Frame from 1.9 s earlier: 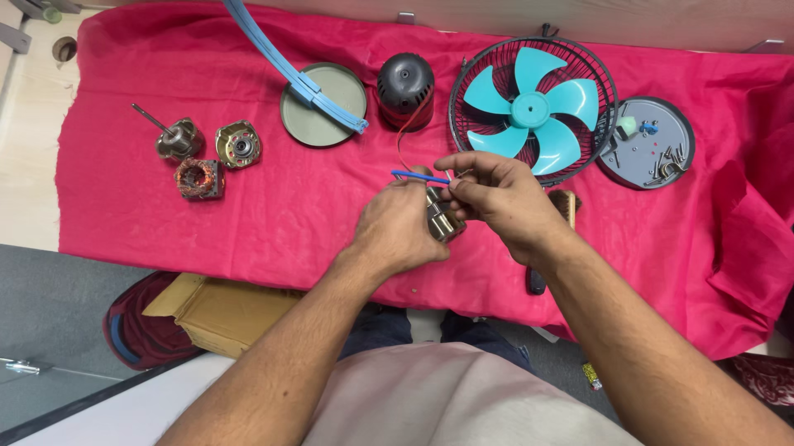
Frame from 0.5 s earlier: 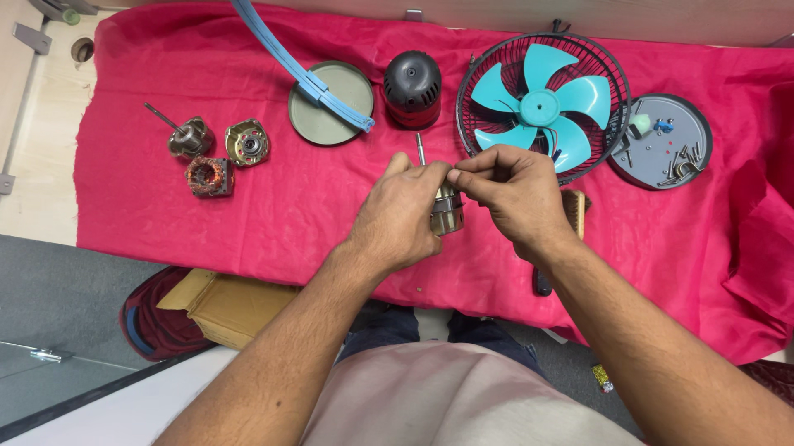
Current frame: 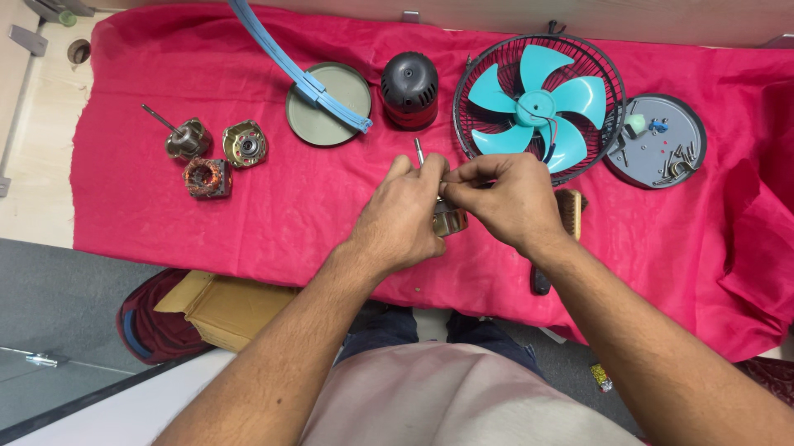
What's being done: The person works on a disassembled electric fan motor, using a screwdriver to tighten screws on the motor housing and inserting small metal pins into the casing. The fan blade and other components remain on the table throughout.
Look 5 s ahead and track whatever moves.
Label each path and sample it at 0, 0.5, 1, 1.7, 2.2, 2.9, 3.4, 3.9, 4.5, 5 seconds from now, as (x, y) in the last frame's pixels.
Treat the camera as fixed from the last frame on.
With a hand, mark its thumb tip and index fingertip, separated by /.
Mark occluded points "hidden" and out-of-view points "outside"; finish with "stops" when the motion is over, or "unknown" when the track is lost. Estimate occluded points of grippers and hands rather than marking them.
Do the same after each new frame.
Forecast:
assembled metal fan motor with blue wire: (443, 211) (434, 205) (427, 224) (446, 220) (452, 222) (465, 188) (436, 185) (413, 186) (407, 189) (410, 194)
small metal nut: hidden hidden hidden hidden hidden (542, 134) (455, 175) (428, 175) (417, 178) (422, 181)
left hand: (437, 236)/(439, 177) (434, 236)/(436, 185) (432, 234)/(412, 197) (456, 221)/(424, 197) (462, 223)/(430, 200) (476, 194)/(441, 160) (455, 196)/(420, 157) (440, 202)/(408, 164) (436, 205)/(401, 166) (432, 215)/(407, 170)
right hand: (450, 188)/(452, 182) (469, 165)/(460, 161) (490, 203)/(484, 208) (613, 162)/(615, 158) (604, 169)/(606, 162) (559, 139)/(545, 138) (466, 178)/(461, 166) (435, 180)/(437, 167) (422, 181)/(424, 171) (430, 186)/(429, 180)

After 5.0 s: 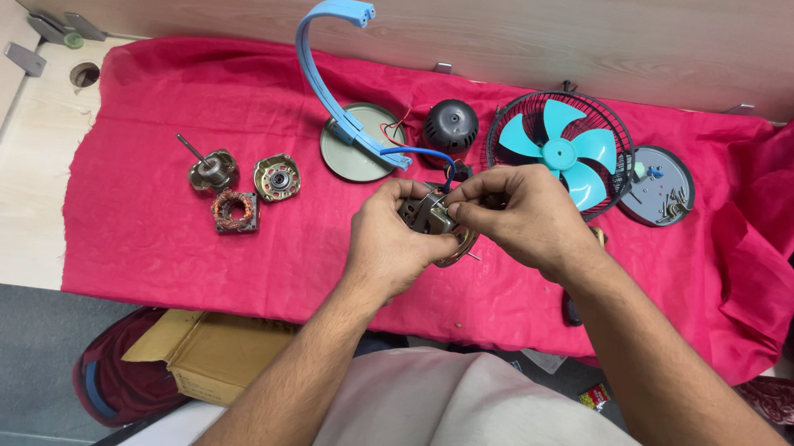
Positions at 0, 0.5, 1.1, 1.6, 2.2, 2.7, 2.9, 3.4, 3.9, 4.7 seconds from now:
assembled metal fan motor with blue wire: (434, 218) (432, 214) (430, 211) (436, 211) (445, 212) (460, 217) (467, 220) (491, 222) (519, 218) (549, 226)
left hand: (458, 238)/(429, 196) (459, 234)/(427, 194) (459, 229)/(429, 194) (464, 228)/(431, 190) (473, 230)/(437, 193) (485, 236)/(446, 194) (491, 240)/(454, 198) (505, 232)/(463, 196) (544, 222)/(495, 195) (590, 226)/(595, 165)
right hand: (457, 210)/(452, 205) (463, 214)/(455, 199) (463, 214)/(455, 193) (468, 215)/(459, 188) (489, 219)/(467, 191) (515, 223)/(484, 194) (524, 228)/(490, 198) (520, 252)/(519, 198) (491, 263)/(535, 182) (520, 259)/(523, 194)

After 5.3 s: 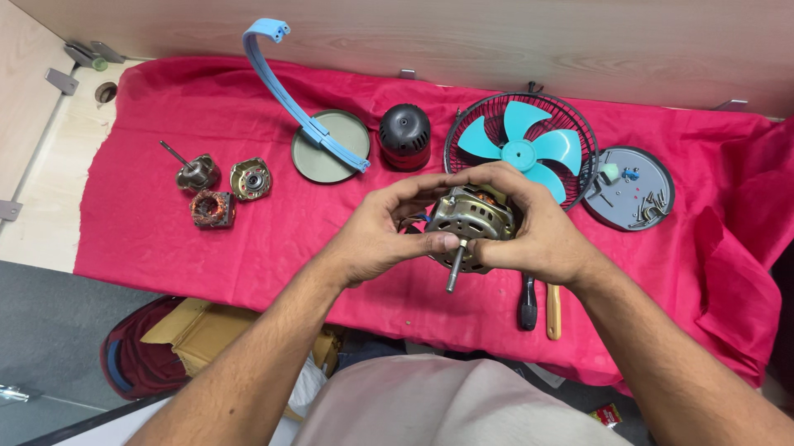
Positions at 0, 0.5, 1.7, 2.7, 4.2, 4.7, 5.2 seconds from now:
assembled metal fan motor with blue wire: (471, 223) (461, 196) (381, 242) (396, 225) (395, 204) (383, 202) (383, 195)
black-handled screwdriver: (528, 292) (528, 292) (528, 292) (530, 257) (487, 246) (472, 237) (466, 219)
left hand: (454, 247)/(457, 174) (443, 236)/(430, 160) (388, 264)/(366, 222) (405, 237)/(376, 205) (408, 216)/(378, 182) (398, 215)/(370, 184) (399, 205)/(374, 175)
right hand: (473, 253)/(451, 185) (476, 238)/(462, 125) (516, 226)/(522, 218) (534, 281)/(538, 264) (492, 275)/(509, 251) (481, 263)/(505, 248) (488, 238)/(504, 234)

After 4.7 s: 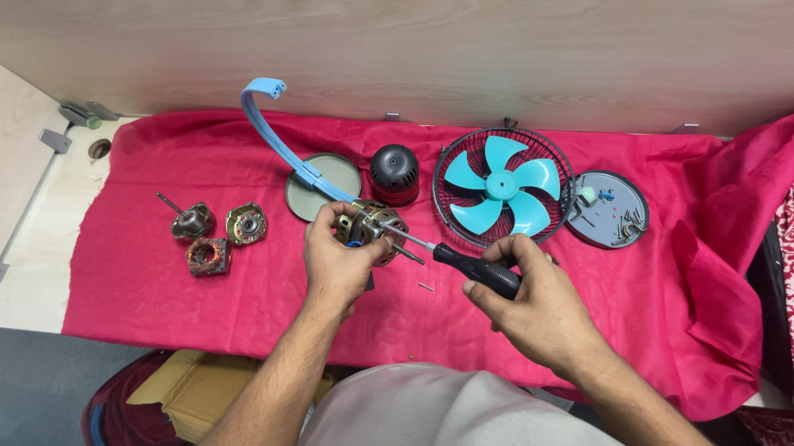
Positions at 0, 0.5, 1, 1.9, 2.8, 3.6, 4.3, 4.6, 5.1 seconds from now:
assembled metal fan motor with blue wire: (371, 232) (370, 225) (381, 222) (406, 229) (407, 212) (391, 207) (386, 204) stops
black-handled screwdriver: (450, 258) (450, 241) (464, 228) (489, 254) (490, 258) (463, 264) (456, 265) (460, 267) (460, 257)
left hand: (386, 243)/(357, 216) (386, 234)/(360, 207) (395, 233)/(364, 202) (421, 238)/(390, 207) (430, 234)/(395, 195) (413, 228)/(376, 193) (406, 224)/(373, 194) (407, 223)/(377, 191) (409, 221)/(376, 188)
right hand: (467, 283)/(490, 267) (471, 259)/(487, 253) (487, 235)/(493, 232) (509, 269)/(517, 261) (509, 276)/(508, 277) (475, 281)/(478, 288) (463, 285)/(469, 291) (459, 296)/(477, 281) (471, 281)/(482, 285)

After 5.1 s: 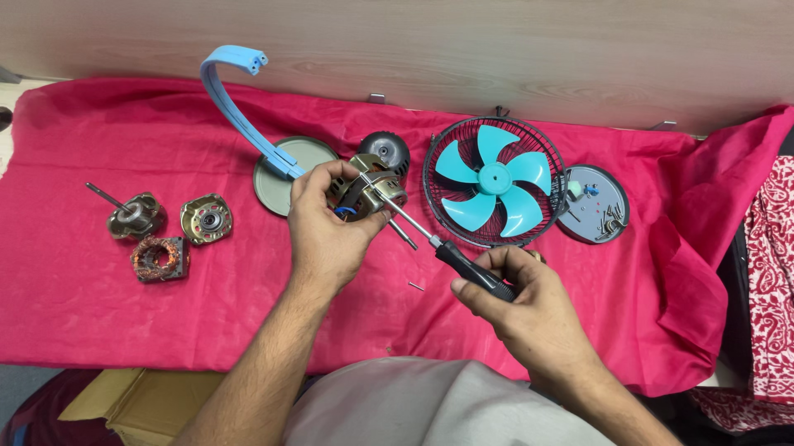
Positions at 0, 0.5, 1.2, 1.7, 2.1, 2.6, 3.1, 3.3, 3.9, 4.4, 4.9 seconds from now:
assembled metal fan motor with blue wire: (366, 190) (362, 190) (360, 192) (357, 198) (357, 200) (358, 204) (354, 201) (351, 199) (353, 201) (352, 202) (357, 190)
black-handled screwdriver: (449, 254) (443, 254) (437, 253) (441, 245) (438, 250) (440, 252) (440, 244) (434, 246) (440, 238) (436, 244) (433, 246)
left hand: (391, 213)/(355, 174) (383, 213)/(349, 175) (385, 213)/(348, 175) (376, 218)/(341, 178) (381, 220)/(342, 184) (379, 223)/(342, 186) (373, 223)/(339, 182) (372, 219)/(337, 178) (371, 225)/(337, 183) (371, 227)/(336, 184) (375, 213)/(341, 172)
right hand: (466, 281)/(473, 284) (469, 276)/(463, 298) (453, 270)/(461, 287) (466, 249)/(458, 272) (457, 257)/(456, 285) (463, 263)/(458, 276) (469, 249)/(461, 273) (452, 277)/(462, 270) (471, 249)/(473, 273) (477, 246)/(461, 279) (463, 251)/(452, 286)

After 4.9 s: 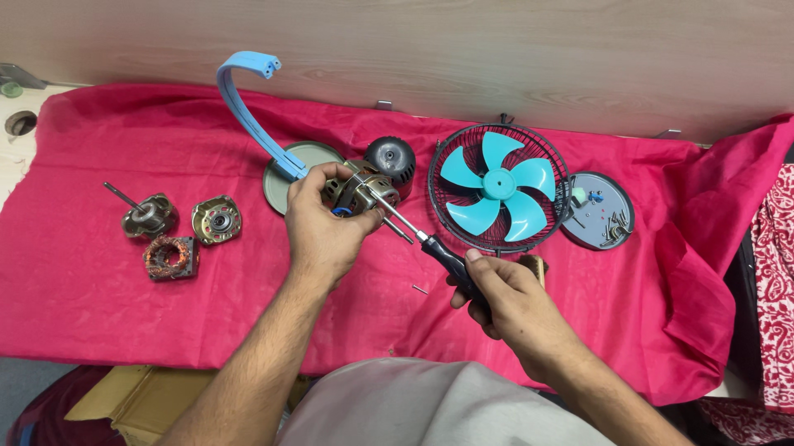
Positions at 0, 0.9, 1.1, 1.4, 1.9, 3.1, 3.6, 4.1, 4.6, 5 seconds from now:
assembled metal fan motor with blue wire: (361, 193) (362, 199) (361, 199) (361, 200) (363, 204) (365, 212) (369, 208) stops
black-handled screwdriver: (435, 249) (438, 249) (435, 252) (441, 249) (444, 251) (449, 255) (460, 243) (474, 236) (462, 243) (465, 246)
left hand: (379, 217)/(346, 175) (379, 221)/(347, 181) (381, 221)/(348, 181) (381, 223)/(348, 183) (383, 223)/(348, 185) (382, 236)/(349, 192) (390, 232)/(352, 190) (398, 230)/(361, 186) stops
right hand: (465, 254)/(454, 289) (457, 262)/(462, 284) (460, 260)/(459, 290) (465, 259)/(459, 282) (471, 254)/(462, 281) (476, 273)/(476, 281) (498, 257)/(487, 260) (514, 240)/(505, 263) (502, 248)/(497, 281) (491, 263)/(493, 280)

